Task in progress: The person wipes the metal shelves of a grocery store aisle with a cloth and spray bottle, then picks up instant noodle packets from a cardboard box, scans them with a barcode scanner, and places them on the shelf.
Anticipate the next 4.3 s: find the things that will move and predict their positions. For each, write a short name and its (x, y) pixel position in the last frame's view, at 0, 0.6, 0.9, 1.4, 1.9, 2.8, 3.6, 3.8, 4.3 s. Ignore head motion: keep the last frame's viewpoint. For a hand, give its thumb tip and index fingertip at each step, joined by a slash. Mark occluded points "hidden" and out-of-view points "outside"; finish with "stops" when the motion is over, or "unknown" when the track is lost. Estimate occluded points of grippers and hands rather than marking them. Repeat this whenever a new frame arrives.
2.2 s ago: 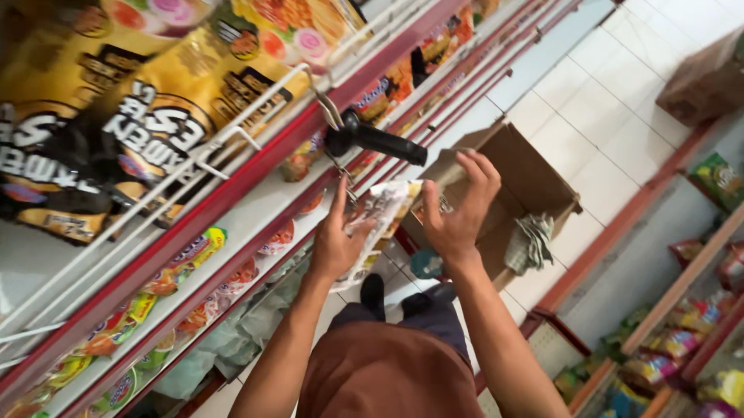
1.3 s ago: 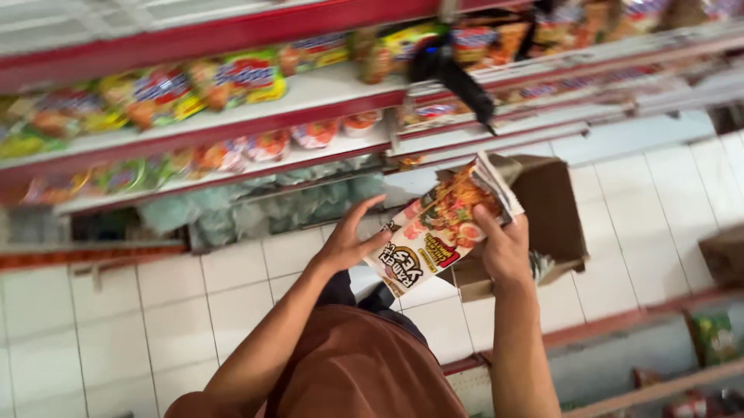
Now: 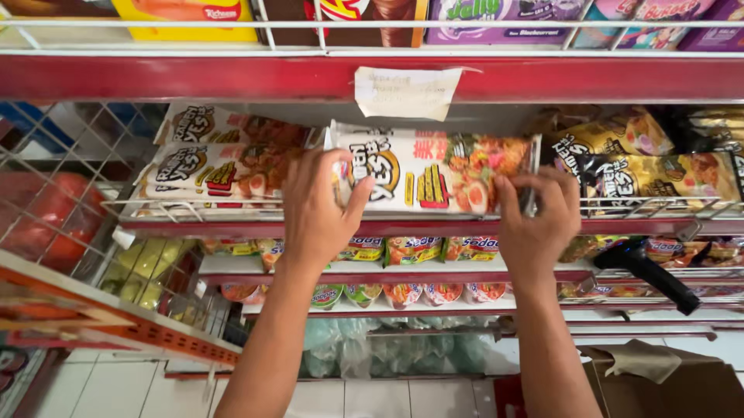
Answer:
white Ramen Yes noodle packet: (432, 172) (419, 165) (414, 168) (415, 163) (454, 147) hidden hidden hidden hidden
white Ramen Yes noodle packet: hidden hidden hidden hidden hidden (598, 393) (577, 390) (588, 397) (727, 375)
left hand: (370, 181)/(348, 160) (405, 205)/(389, 171) (402, 210)/(385, 171) (411, 213)/(393, 164) (589, 350)/(598, 349) (611, 387)/(607, 381) (614, 377)/(607, 367) (612, 378)/(603, 369) (646, 369)/(640, 363)
right hand: (501, 180)/(514, 183) (453, 193)/(464, 182) (445, 190)/(461, 193) (444, 193)/(459, 186) (613, 357)/(601, 350) (583, 400)/(586, 401) (550, 364)/(553, 361) (582, 377)/(577, 377) (707, 405)/(704, 393)

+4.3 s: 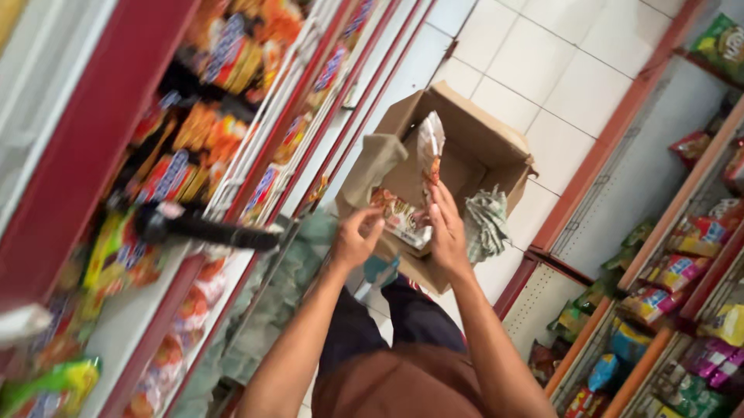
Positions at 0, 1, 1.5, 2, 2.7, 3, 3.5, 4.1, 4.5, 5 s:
white Ramen Yes noodle packet: (430, 151) (381, 216) (381, 210) (381, 221) (410, 213) (430, 220) (445, 242) (433, 235) (446, 251) (416, 265)
checkered cleaning cloth: (486, 223) (486, 223) (486, 223) (486, 223) (477, 219) (490, 233) (427, 263) (423, 278) (501, 228) (450, 245)
left hand: (382, 222)/(381, 210) (368, 241)/(358, 231) (366, 236)/(355, 225) (363, 242)/(351, 235) (399, 246)/(395, 230) (420, 246)/(419, 231) (420, 280)/(431, 243) (406, 275)/(421, 236) (419, 253)/(440, 246) (371, 261)/(425, 255)
right hand: (433, 207)/(431, 185) (385, 247)/(388, 236) (404, 257)/(410, 244) (402, 257)/(417, 246) (461, 247)/(472, 228) (485, 242)/(506, 227) (446, 283)/(435, 259) (441, 300)/(431, 274) (481, 254)/(486, 226) (475, 253)/(460, 236)

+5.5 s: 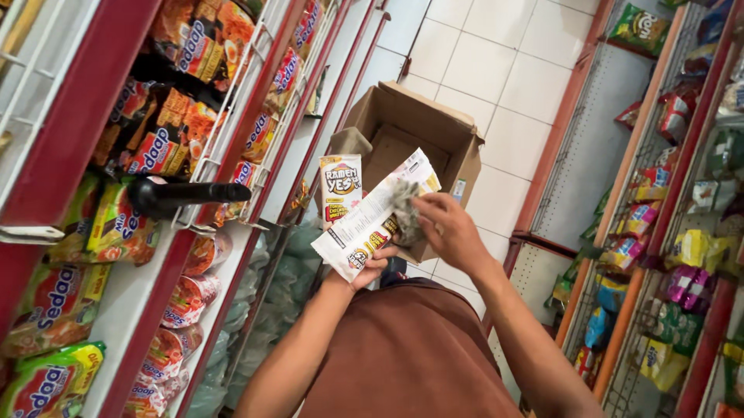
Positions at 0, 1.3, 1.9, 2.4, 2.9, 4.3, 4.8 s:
white Ramen Yes noodle packet: (375, 216) (377, 200) (405, 221) (340, 239) (252, 276) (255, 264) (240, 250)
black barcode scanner: (184, 195) (184, 195) (184, 195) (184, 195) (180, 208) (280, 254) (256, 219)
checkered cleaning cloth: (406, 207) (462, 163) (437, 203) stops
left hand: (335, 214)/(382, 209) (354, 207)/(391, 204) (382, 221)/(419, 222) (325, 229)/(327, 228) (235, 269)/(243, 268) (248, 255)/(251, 250) (232, 262)/(227, 253)
right hand: (419, 221)/(413, 199) (488, 181)/(492, 178) (453, 180)/(449, 176) (366, 211)/(373, 213) (252, 175)/(249, 185) (308, 258)/(315, 246) (288, 227)/(287, 210)

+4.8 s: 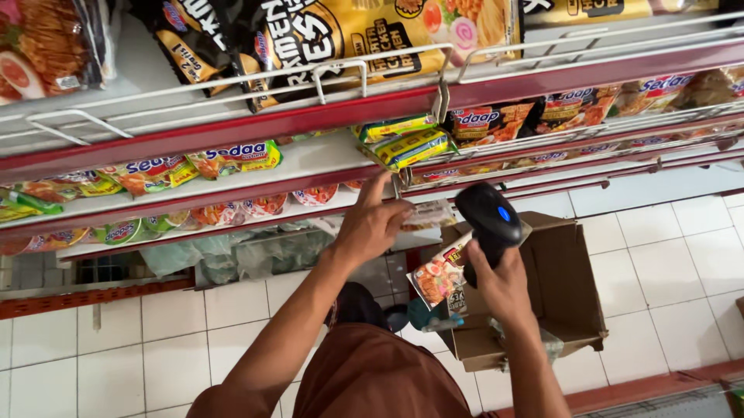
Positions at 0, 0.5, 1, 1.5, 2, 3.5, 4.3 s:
white Ramen Yes noodle packet: (421, 216) (424, 205) (433, 210) (425, 205) (419, 212) (190, 230) (54, 154)
black barcode scanner: (488, 225) (449, 166) (449, 152) (445, 146) (465, 161) stops
left hand: (407, 216)/(410, 207) (413, 202)/(413, 195) (418, 203)/(420, 197) (413, 204)/(413, 198) (404, 214)/(404, 209) (109, 309)/(129, 263) outside
right hand: (471, 244)/(478, 233) (451, 196)/(473, 172) (452, 171)/(470, 143) (449, 163)/(471, 135) (480, 189)/(496, 181) (215, 177)/(229, 175) (157, 173)/(157, 150)

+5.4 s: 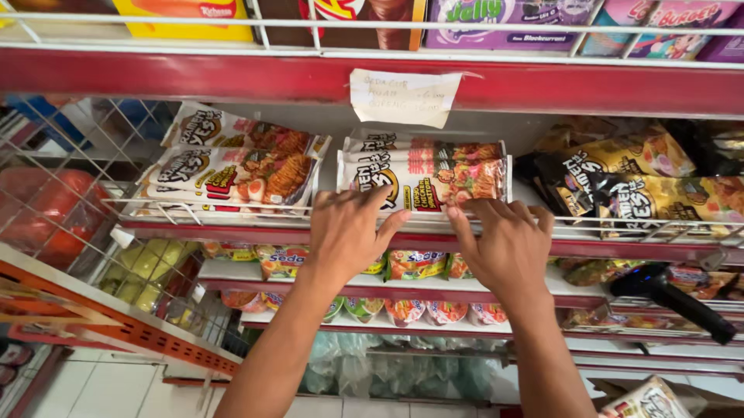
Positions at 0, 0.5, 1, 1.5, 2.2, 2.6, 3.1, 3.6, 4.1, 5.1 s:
white Ramen Yes noodle packet: (424, 183) (430, 179) (400, 169) stops
white Ramen Yes noodle packet: (645, 403) (645, 403) (645, 403) (624, 414) outside outside outside outside (688, 417) outside
left hand: (407, 210)/(388, 188) (422, 216)/(404, 181) (562, 374)/(568, 371) outside/(579, 406) outside/(599, 413) outside outside outside (640, 415)/(647, 415) outside
right hand: (451, 207)/(467, 206) (460, 207)/(475, 205) (582, 367)/(572, 364) outside outside outside outside outside outside outside

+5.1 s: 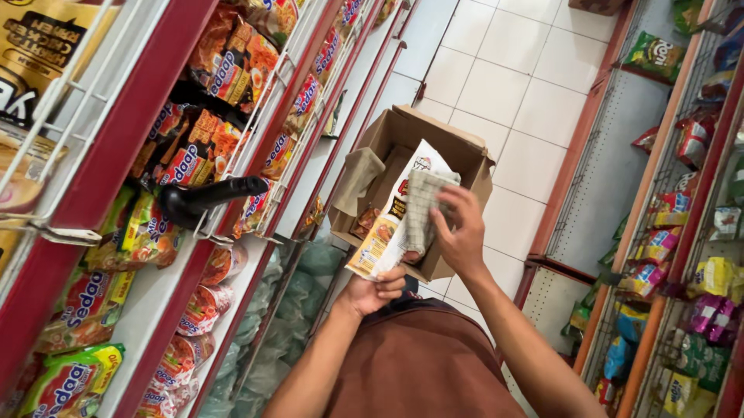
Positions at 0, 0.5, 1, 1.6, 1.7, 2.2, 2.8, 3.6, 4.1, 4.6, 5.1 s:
white Ramen Yes noodle packet: (399, 211) (403, 210) (419, 217) (369, 226) (335, 239) (257, 287) (270, 275) (308, 309) (269, 324) (266, 323) (288, 334)
black barcode scanner: (207, 196) (207, 196) (207, 196) (207, 196) (207, 196) (207, 210) (251, 214) (296, 268) (280, 319) (272, 335) (272, 300)
checkered cleaning cloth: (427, 207) (432, 210) (376, 279) stops
left hand: (387, 252)/(416, 258) (388, 250)/(413, 254) (396, 239)/(400, 233) (326, 273)/(320, 258) (298, 288)/(292, 274) (247, 333)/(236, 329) (255, 313)/(248, 309) (291, 300)/(275, 279) (276, 325)/(252, 301) (275, 328)/(260, 308) (286, 337)/(284, 309)
right hand: (431, 212)/(435, 195) (442, 209)/(451, 207) (450, 197)/(450, 192) (402, 193)/(407, 165) (391, 183)/(383, 165) (283, 156)/(278, 170) (335, 216)/(319, 196) (327, 275)/(329, 261) (323, 302)/(326, 285) (319, 315)/(316, 295) (310, 291)/(308, 273)

